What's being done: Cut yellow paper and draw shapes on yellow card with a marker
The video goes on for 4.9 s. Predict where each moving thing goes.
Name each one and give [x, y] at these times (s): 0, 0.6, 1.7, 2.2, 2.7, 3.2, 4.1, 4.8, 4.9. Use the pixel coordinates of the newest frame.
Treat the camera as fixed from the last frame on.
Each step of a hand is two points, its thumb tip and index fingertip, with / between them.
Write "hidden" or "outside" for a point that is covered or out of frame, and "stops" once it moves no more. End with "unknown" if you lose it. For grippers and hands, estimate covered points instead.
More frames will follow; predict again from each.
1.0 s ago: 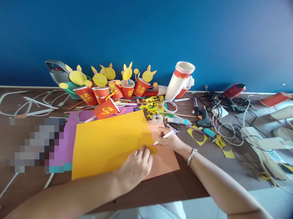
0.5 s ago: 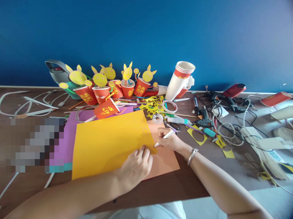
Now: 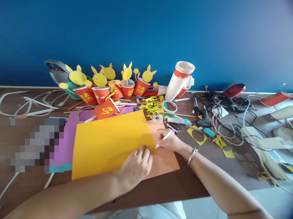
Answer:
right hand: [157, 141]/[163, 140] [158, 141]/[162, 141] [155, 139]/[160, 140] [156, 139]/[161, 140] [156, 140]/[161, 140] [156, 135]/[161, 137] [156, 137]/[160, 138] [153, 136]/[159, 138] [153, 136]/[158, 138]

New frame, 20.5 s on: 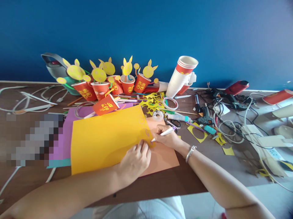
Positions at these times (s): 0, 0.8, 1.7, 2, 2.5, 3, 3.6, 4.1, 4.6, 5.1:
white marker with purple end: [163, 134] [188, 121] [174, 121] [149, 109] [141, 100] [151, 130] [152, 124] [154, 135] [152, 104] [142, 99]
purple marker cap: hidden hidden hidden hidden hidden [144, 130] [139, 127] [137, 131] hidden hidden
large yellow card sheet: [110, 139] [110, 139] [110, 139] [110, 139] [110, 139] [110, 139] [110, 139] [110, 139] [113, 140] [117, 146]
left hand: [144, 152]/[147, 147] [139, 150]/[146, 146] [142, 154]/[146, 150] [144, 155]/[145, 152] [145, 150]/[146, 153] [141, 126]/[143, 138] [136, 124]/[138, 135] [136, 125]/[134, 143] [148, 145]/[151, 140] [154, 170]/[152, 150]
right hand: [154, 134]/[161, 137] [180, 112]/[174, 107] [174, 124]/[168, 116] [149, 113]/[145, 108] [140, 107]/[135, 100] [144, 133]/[141, 128] [158, 115]/[154, 122] [151, 132]/[144, 137] [156, 110]/[150, 101] [156, 118]/[148, 114]

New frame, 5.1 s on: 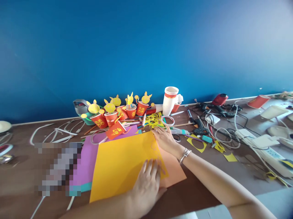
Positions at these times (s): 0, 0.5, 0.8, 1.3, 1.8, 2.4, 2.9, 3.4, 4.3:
large yellow card sheet: [128, 165] [132, 172] [133, 176] [133, 175] [134, 174] [134, 174] [136, 176] [135, 174] [134, 175]
red paper cup with straw arms: [115, 130] [115, 130] [115, 130] [108, 141] [109, 150] stops
left hand: [165, 188]/[160, 166] [168, 189]/[164, 170] [146, 142]/[148, 135] [141, 139]/[138, 144] [141, 141]/[139, 146] [143, 140]/[144, 139] [151, 162]/[148, 161] [151, 168]/[152, 165] [155, 172]/[155, 170]
right hand: [158, 135]/[151, 132] [149, 155]/[146, 145] [150, 159]/[146, 147] [149, 159]/[145, 149] [150, 159]/[145, 148] [149, 157]/[146, 149] [133, 124]/[133, 126] [134, 119]/[133, 116] [150, 126]/[146, 115]

